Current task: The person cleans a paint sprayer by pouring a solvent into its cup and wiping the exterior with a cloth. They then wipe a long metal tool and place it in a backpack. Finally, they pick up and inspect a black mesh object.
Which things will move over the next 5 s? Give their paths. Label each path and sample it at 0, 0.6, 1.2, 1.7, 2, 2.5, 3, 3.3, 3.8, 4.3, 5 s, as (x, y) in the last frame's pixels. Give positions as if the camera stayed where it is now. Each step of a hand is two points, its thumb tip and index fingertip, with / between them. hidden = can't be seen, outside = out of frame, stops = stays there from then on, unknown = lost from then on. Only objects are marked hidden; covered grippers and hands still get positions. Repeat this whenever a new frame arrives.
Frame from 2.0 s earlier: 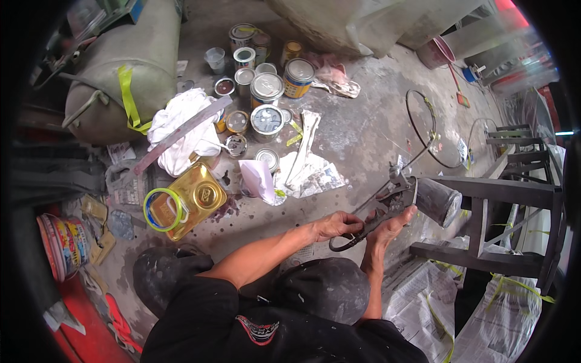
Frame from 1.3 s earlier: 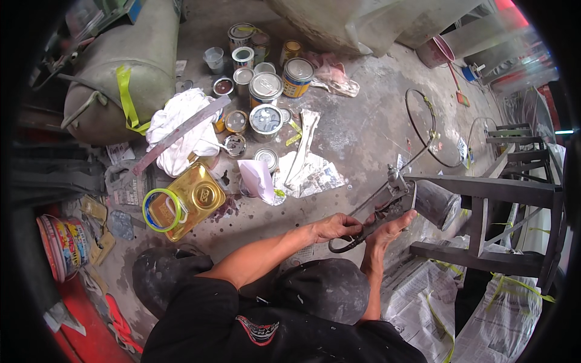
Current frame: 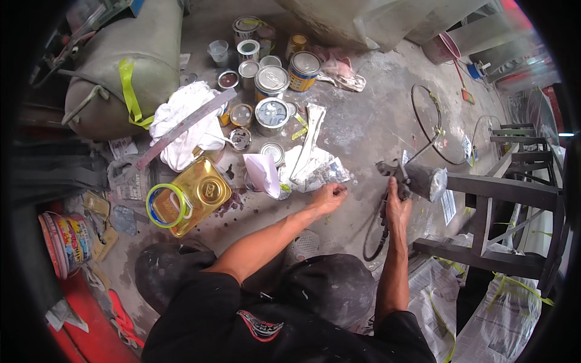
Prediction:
metal paint spray gun with cup: (407, 177) (364, 213) (340, 197) (311, 175) (303, 183) (306, 196) (369, 173) (411, 178) (370, 180) (394, 178) (414, 182)
black air hose: (368, 238) (399, 177) (383, 201) (383, 216) (382, 222) (384, 216) (383, 217) (332, 208) (371, 230) (391, 221) (340, 236)
round spray cup lid: (438, 184) (382, 231) (367, 196) (332, 170) (317, 182) (337, 174) (397, 169) (450, 195) (394, 170) (429, 176) (456, 185)
left hand: (347, 193)/(344, 190) (348, 191)/(354, 188) (333, 174)/(326, 169) (214, 132)/(213, 113) (264, 146)/(270, 125) (322, 192)/(346, 176) (345, 152)/(337, 128) (319, 221)/(331, 208) (316, 248)/(315, 244) (347, 210)/(349, 211) (361, 212)/(363, 213)
right hand: (395, 178)/(388, 193) (341, 226)/(355, 206) (325, 216)/(332, 209) (303, 187)/(312, 186) (298, 203)/(305, 197) (299, 197)/(299, 187) (345, 177)/(350, 174) (392, 171)/(383, 166) (345, 192)/(345, 194) (383, 183)/(366, 192) (402, 186)/(384, 188)

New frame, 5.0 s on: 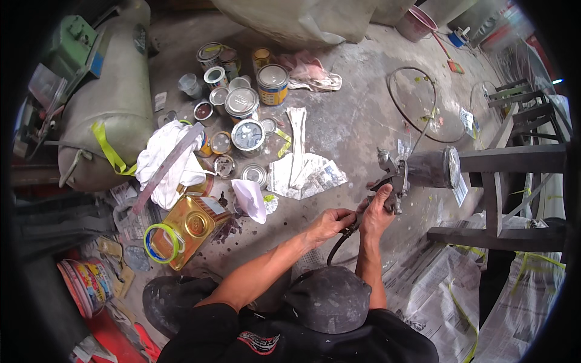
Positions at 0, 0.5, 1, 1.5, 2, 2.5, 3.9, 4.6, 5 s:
right hand: (389, 184)/(372, 189) (387, 185)/(372, 194) (391, 189)/(372, 193) (389, 188)/(369, 196) (407, 200)/(382, 184) (405, 195)/(383, 183) (393, 188)/(376, 192) (390, 189)/(371, 194) (384, 190)/(372, 183)

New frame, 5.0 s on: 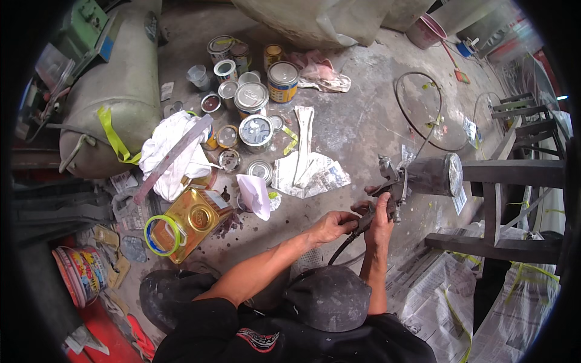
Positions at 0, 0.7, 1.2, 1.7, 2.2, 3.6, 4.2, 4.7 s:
metal paint spray gun with cup: (405, 182) (403, 189) (403, 188) (402, 187) (407, 187) (525, 128) (495, 128) (485, 123)
black air hose: (338, 251) (339, 253) (338, 253) (340, 254) (342, 254) (383, 251) (367, 238) (365, 237)
round spray cup lid: (454, 175) (454, 184) (451, 181) (450, 179) (457, 181) hidden hidden (554, 117)
left hand: (357, 225)/(362, 222) (355, 229)/(359, 227) (353, 230)/(358, 226) (354, 231)/(359, 228) (357, 231)/(363, 228) (428, 204)/(438, 193) (405, 192)/(414, 185) (403, 191)/(411, 188)
right hand: (390, 193)/(378, 187) (400, 215)/(374, 200) (403, 215)/(379, 193) (405, 214)/(375, 203) (414, 213)/(385, 197) (530, 159)/(480, 149) (493, 147)/(443, 142) (482, 138)/(438, 143)

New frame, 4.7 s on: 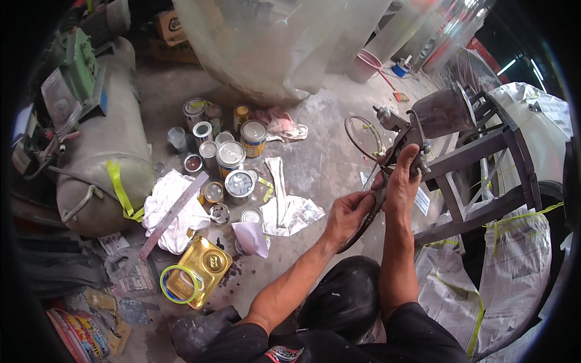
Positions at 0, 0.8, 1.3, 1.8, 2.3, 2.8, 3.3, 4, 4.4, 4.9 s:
metal paint spray gun with cup: (416, 134) (408, 131) (408, 131) (404, 129) (390, 125) (332, 236) (287, 215) (272, 223) (304, 193) (276, 181)
black air hose: (355, 238) (357, 241) (357, 242) (357, 242) (373, 242) (358, 239) (366, 231) (368, 238) (370, 236) (368, 220)
round spray cup lid: (466, 107) (452, 94) (452, 97) (445, 94) (415, 76) (345, 203) (287, 185) (266, 198) (307, 164) (278, 152)
left hand: (371, 199)/(377, 196) (370, 197)/(378, 199) (370, 197)/(376, 197) (368, 198)/(375, 203) (375, 201)/(377, 198) (326, 221)/(325, 217) (211, 213)/(206, 199) (176, 257)/(167, 245) (187, 250)/(180, 235) (230, 262)/(231, 242)
right hand: (413, 145)/(387, 158) (396, 141)/(385, 158) (401, 141)/(387, 156) (397, 140)/(380, 157) (374, 142)/(373, 160) (325, 240)/(323, 251) (284, 235)/(291, 231) (289, 253)/(292, 240) (306, 213)/(309, 222) (273, 201)/(279, 208)

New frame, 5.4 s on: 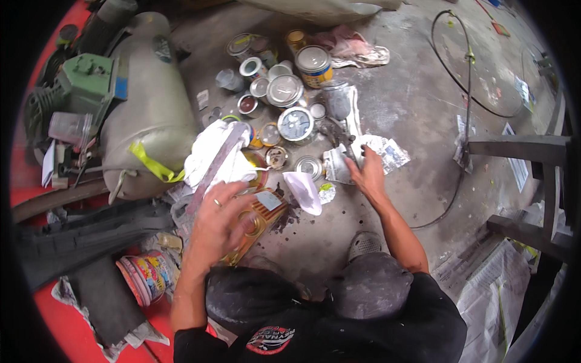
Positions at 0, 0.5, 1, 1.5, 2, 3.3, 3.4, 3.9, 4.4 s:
metal paint spray gun with cup: (341, 125) (313, 118) (332, 114) (340, 118) (348, 195) (415, 181) (417, 186) (410, 195) (396, 209)
black air hose: (453, 197) (429, 217) (446, 196) (454, 190) (451, 214) (457, 215) (456, 215) (457, 217) (462, 215)
round spray cup lid: (336, 88) (309, 97) (328, 86) (335, 87) (343, 159) (369, 173) (369, 174) (370, 182) (370, 182)
left hand: (251, 217)/(253, 197) (192, 236)/(184, 226) (199, 228)/(191, 217) (265, 177)/(263, 161) (342, 190)/(338, 130) (372, 171)/(372, 162) (391, 204)/(386, 177) (386, 191)/(374, 206) (372, 202)/(369, 205)
right hand: (348, 160)/(365, 146) (280, 154)/(286, 142) (328, 130)/(346, 132) (337, 140)/(343, 147) (350, 215)/(361, 213) (403, 219)/(400, 220) (417, 221)/(408, 218) (391, 233)/(395, 229) (383, 233)/(392, 235)

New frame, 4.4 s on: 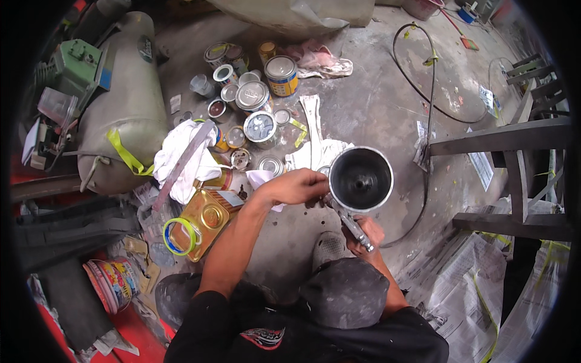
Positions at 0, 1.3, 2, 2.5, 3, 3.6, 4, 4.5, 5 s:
metal paint spray gun with cup: (356, 200) (359, 183) (357, 180) (357, 181) (329, 192) (318, 181) (333, 188) (344, 174) (341, 175)
black air hose: (424, 205) (419, 201) (418, 199) (419, 200) (418, 198) (405, 196) stops
green and blue tape rolls: (180, 236) (180, 236) (180, 236) (180, 236) (180, 236) (180, 236) (180, 236) (180, 236) (172, 162)
left hand: (331, 193)/(329, 198) (335, 173)/(329, 188) (333, 168)/(315, 191) (328, 190)/(335, 184) (336, 172)/(335, 153) (322, 188)/(307, 123) (143, 166)/(124, 148) (189, 257)/(180, 243) (175, 179)/(173, 165)
right hand: (345, 226)/(354, 226) (344, 218)/(349, 219) (342, 218)/(349, 222) (344, 218)/(347, 221) (332, 224)/(341, 227) (304, 206)/(316, 172) (314, 212)/(319, 193) (325, 198)/(338, 176) (320, 204)/(335, 183)

